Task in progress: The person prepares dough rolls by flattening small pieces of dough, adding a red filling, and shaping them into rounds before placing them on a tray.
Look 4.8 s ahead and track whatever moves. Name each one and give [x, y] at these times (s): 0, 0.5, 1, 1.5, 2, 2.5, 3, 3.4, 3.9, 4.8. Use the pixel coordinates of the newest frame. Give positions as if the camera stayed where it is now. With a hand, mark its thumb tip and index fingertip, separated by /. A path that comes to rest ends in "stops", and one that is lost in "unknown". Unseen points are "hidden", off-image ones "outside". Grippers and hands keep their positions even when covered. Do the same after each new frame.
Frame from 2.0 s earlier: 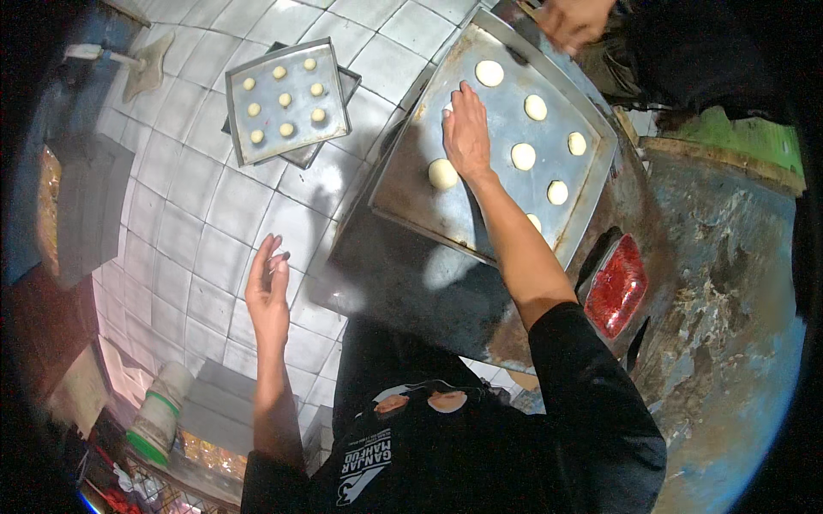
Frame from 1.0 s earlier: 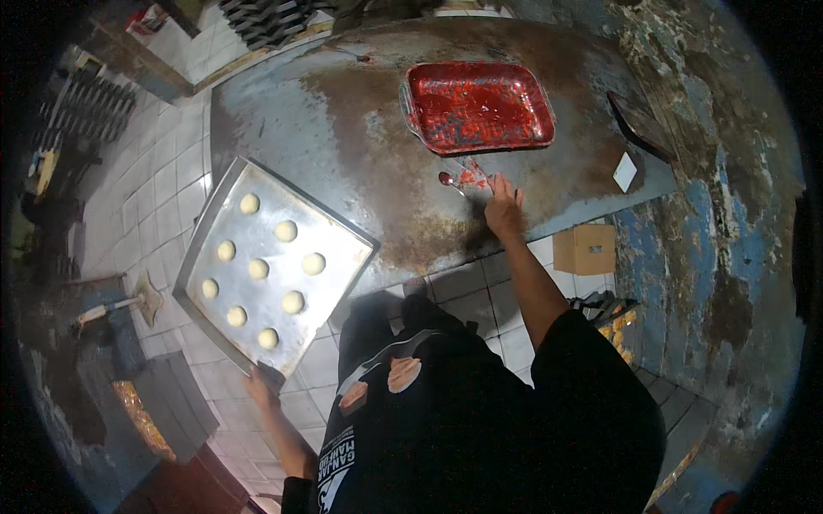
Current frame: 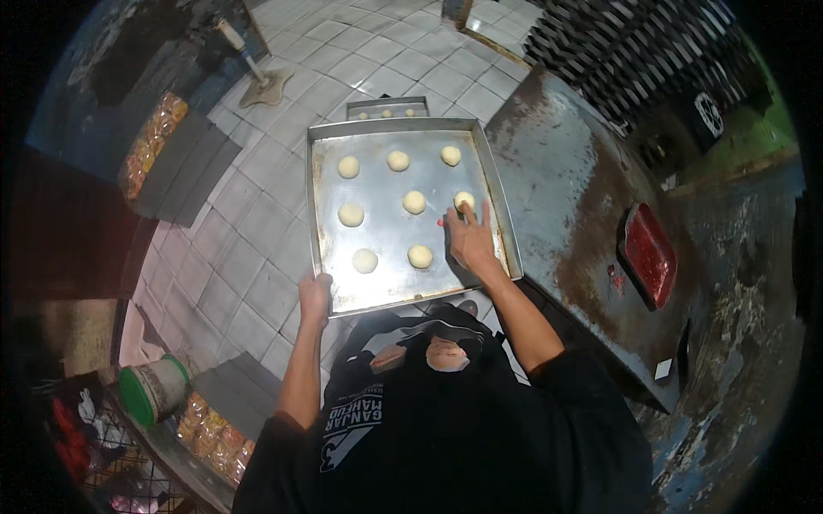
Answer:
square metal baking tray: [409, 216] [295, 148] [331, 108] [372, 122] [376, 116] [373, 122] [381, 124] stops
pale dough ball: hidden hidden hidden hidden hidden hidden hidden [580, 76] [580, 76] [622, 150]
left hand: [326, 278]/[330, 274] [232, 246]/[236, 245] [289, 171]/[292, 172] [362, 171]/[357, 175] [374, 163]/[372, 163] [377, 168]/[375, 168] [298, 261]/[300, 264] [298, 247]/[301, 247] [391, 201]/[387, 188] [566, 159]/[566, 148]
right hand: [453, 227]/[451, 210] [421, 188]/[424, 174] [424, 183]/[429, 173] [420, 184]/[429, 178] [421, 189]/[430, 183] [424, 188]/[431, 181] [417, 176]/[425, 174] [386, 225]/[393, 212] [491, 373]/[487, 379] [622, 169]/[621, 170]

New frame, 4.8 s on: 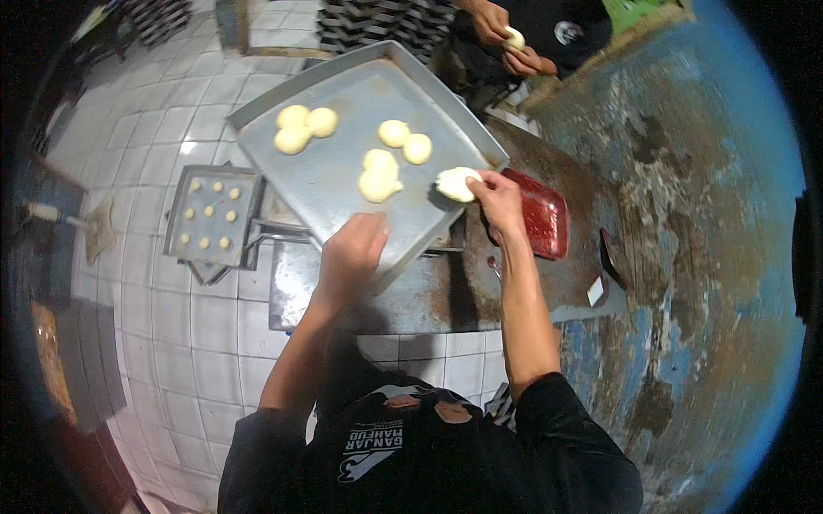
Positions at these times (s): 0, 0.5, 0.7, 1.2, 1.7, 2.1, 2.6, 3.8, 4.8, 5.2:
small metal spoon: [494, 266] [494, 266] [494, 266] [496, 267] [520, 226] [504, 222] [517, 256] [557, 293] hidden hidden
pale dough ball: [458, 184] [545, 317] [551, 330] [503, 321] [519, 248] [497, 227] [513, 237] [561, 325] [423, 259] [402, 250]
left hand: [388, 234]/[383, 215] [518, 278]/[514, 290] [526, 291]/[522, 297] [491, 328]/[484, 306] [503, 262]/[499, 244] [484, 240]/[478, 225] [498, 239]/[491, 227] [553, 323]/[546, 310] [425, 291]/[373, 268] [309, 374]/[284, 362]
right hand: [467, 181]/[466, 177] [518, 303]/[515, 297] [537, 319]/[534, 310] [496, 282]/[497, 278] [519, 237]/[517, 233] [509, 232]/[505, 233] [521, 285]/[518, 270] [551, 325]/[557, 301] [417, 248]/[400, 240] [362, 250]/[338, 233]

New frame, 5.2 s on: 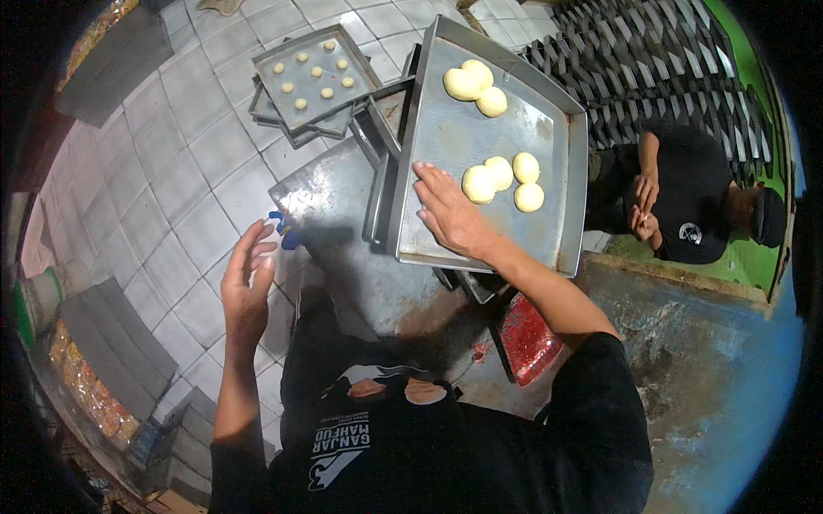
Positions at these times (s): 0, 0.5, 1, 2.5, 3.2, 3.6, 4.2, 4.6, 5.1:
small metal spoon: hidden hidden hidden [513, 313] [491, 354] [491, 379] stops
pale dough ball: [464, 248] [454, 224] [445, 203] stops
pale dough ball: [498, 173] [500, 172] [527, 375] [495, 315] [484, 321] [480, 391] [473, 424] [464, 425] [464, 330]
left hand: [267, 257]/[259, 222] [486, 223]/[508, 202] [531, 349]/[525, 354] [495, 329]/[503, 310] [488, 329]/[491, 317] [478, 401]/[490, 382] [483, 440]/[502, 416] [479, 444]/[494, 412] [498, 329]/[503, 299]
right hand: [418, 217]/[418, 184] [502, 178]/[512, 158] [526, 376]/[545, 368] [509, 321]/[508, 317] [475, 381]/[482, 373] [483, 413]/[491, 402] [485, 434]/[503, 414] [484, 437]/[504, 414] [498, 330]/[472, 314]

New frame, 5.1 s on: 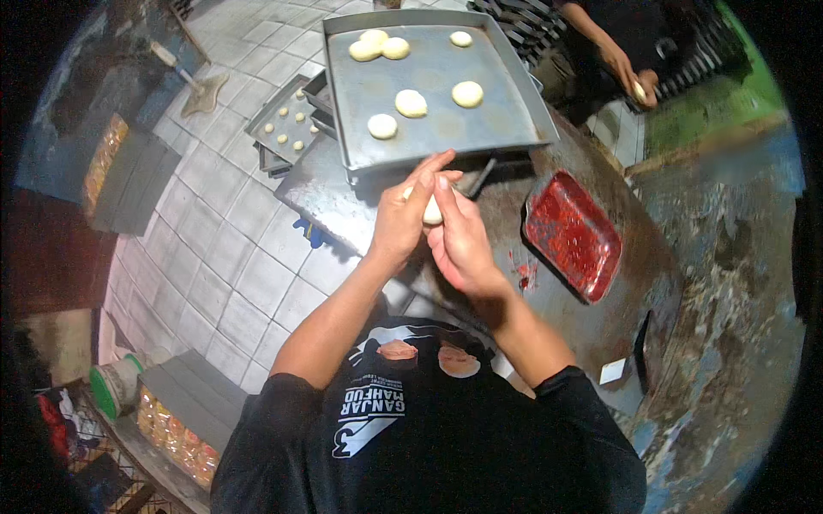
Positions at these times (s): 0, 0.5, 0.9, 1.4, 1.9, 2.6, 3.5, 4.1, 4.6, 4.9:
small metal spoon: [539, 292] [539, 292] [539, 292] [539, 292] [539, 292] [560, 254] [547, 251] [527, 303] stops
pale dough ball: [431, 208] [391, 125] [368, 80] stops
pale dough ball: [410, 103] [410, 103] [410, 103] [468, 216] [497, 334] [506, 242] [535, 232] [535, 297] [555, 347] [541, 360]
left hand: [430, 172]/[445, 160] [274, 177]/[274, 160] [299, 134]/[306, 120] [457, 190]/[472, 202] [485, 310]/[479, 307] [514, 263]/[517, 240] [540, 237]/[531, 220] [540, 316]/[543, 285] [575, 353]/[573, 334] [555, 369]/[567, 344]
right hand: [443, 180]/[417, 182] [359, 90]/[361, 72] [393, 62]/[392, 63] [470, 219]/[484, 199] [513, 333]/[521, 323] [555, 264]/[553, 260] [536, 275]/[543, 254] [542, 308]/[557, 288] [557, 349]/[567, 337] [543, 365]/[555, 343]

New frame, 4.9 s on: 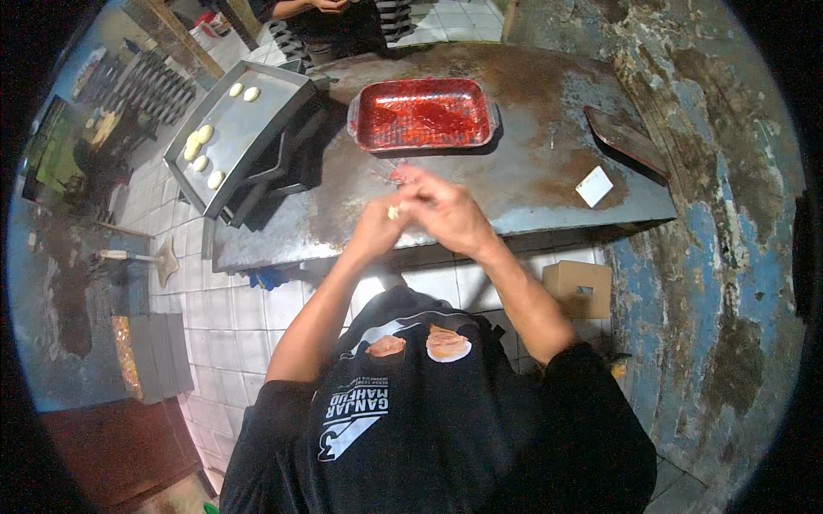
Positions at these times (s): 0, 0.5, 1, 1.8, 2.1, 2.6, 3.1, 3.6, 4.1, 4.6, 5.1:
small metal spoon: [413, 191] [413, 191] [413, 191] [413, 191] [413, 191] [413, 191] [416, 194] [432, 145] [420, 138] [403, 165] [425, 161]
pale dough ball: [393, 212] [331, 182] [246, 120] [252, 134] stops
pale dough ball: [204, 134] [204, 134] [204, 134] [215, 129] [213, 130] [367, 199] [387, 230] [360, 150] [360, 132] [368, 149] [330, 173]
left hand: [419, 210]/[421, 182] [308, 158]/[333, 148] [203, 188]/[207, 182] [192, 200]/[193, 190] [209, 167]/[210, 162] [358, 168]/[372, 183] [392, 238]/[395, 219] [375, 158]/[369, 144] [373, 138]/[365, 129] [372, 153]/[363, 148] [340, 181]/[335, 168]
right hand: [404, 216]/[400, 190] [336, 169]/[323, 177] [240, 122]/[250, 116] [219, 123]/[227, 122] [222, 129]/[228, 124] [371, 200]/[374, 191] [425, 210]/[429, 204] [434, 156]/[438, 159] [425, 139]/[427, 137] [420, 170]/[418, 164] [428, 155]/[427, 156]

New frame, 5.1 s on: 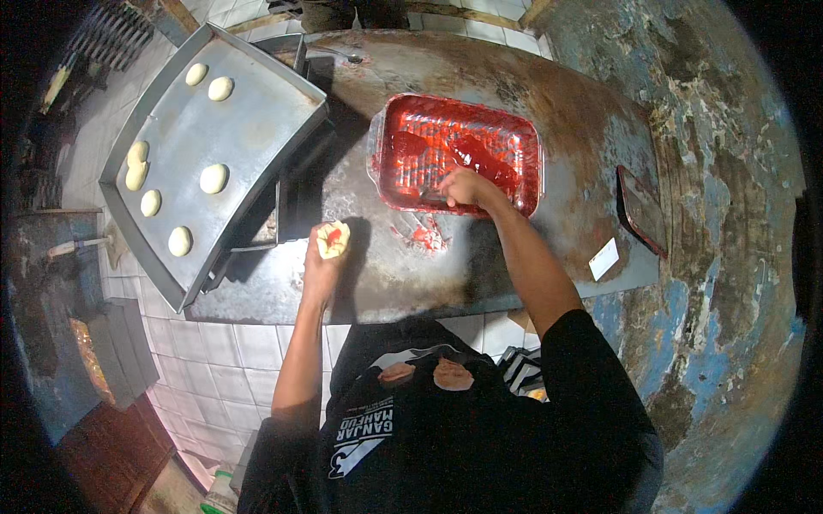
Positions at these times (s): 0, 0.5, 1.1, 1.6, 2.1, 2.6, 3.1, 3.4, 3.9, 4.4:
small metal spoon: [433, 194] [413, 207] [436, 224] [453, 238] stops
pale dough ball: [333, 239] [386, 193] [440, 256] [461, 315] [435, 342] [342, 353] [183, 155] [182, 151] stops
pale dough ball: [136, 176] [136, 176] [136, 176] [136, 176] [136, 176] [136, 176] [136, 176] [136, 176] [133, 175] [227, 305]
left hand: [345, 247]/[336, 227] [398, 199]/[381, 180] [458, 270]/[443, 237] [490, 310]/[488, 289] [464, 348]/[456, 312] [299, 368]/[311, 293] [160, 280]/[153, 258] [152, 316]/[149, 301] [135, 299]/[129, 290] [217, 271]/[241, 276]
right hand: [445, 201]/[442, 198] [425, 222]/[418, 201] [460, 262]/[457, 240] [480, 303]/[501, 272] [493, 343]/[518, 292] [336, 386]/[336, 340] [170, 165]/[180, 144] [190, 154]/[189, 126] [142, 163]/[148, 149] [246, 310]/[239, 293]

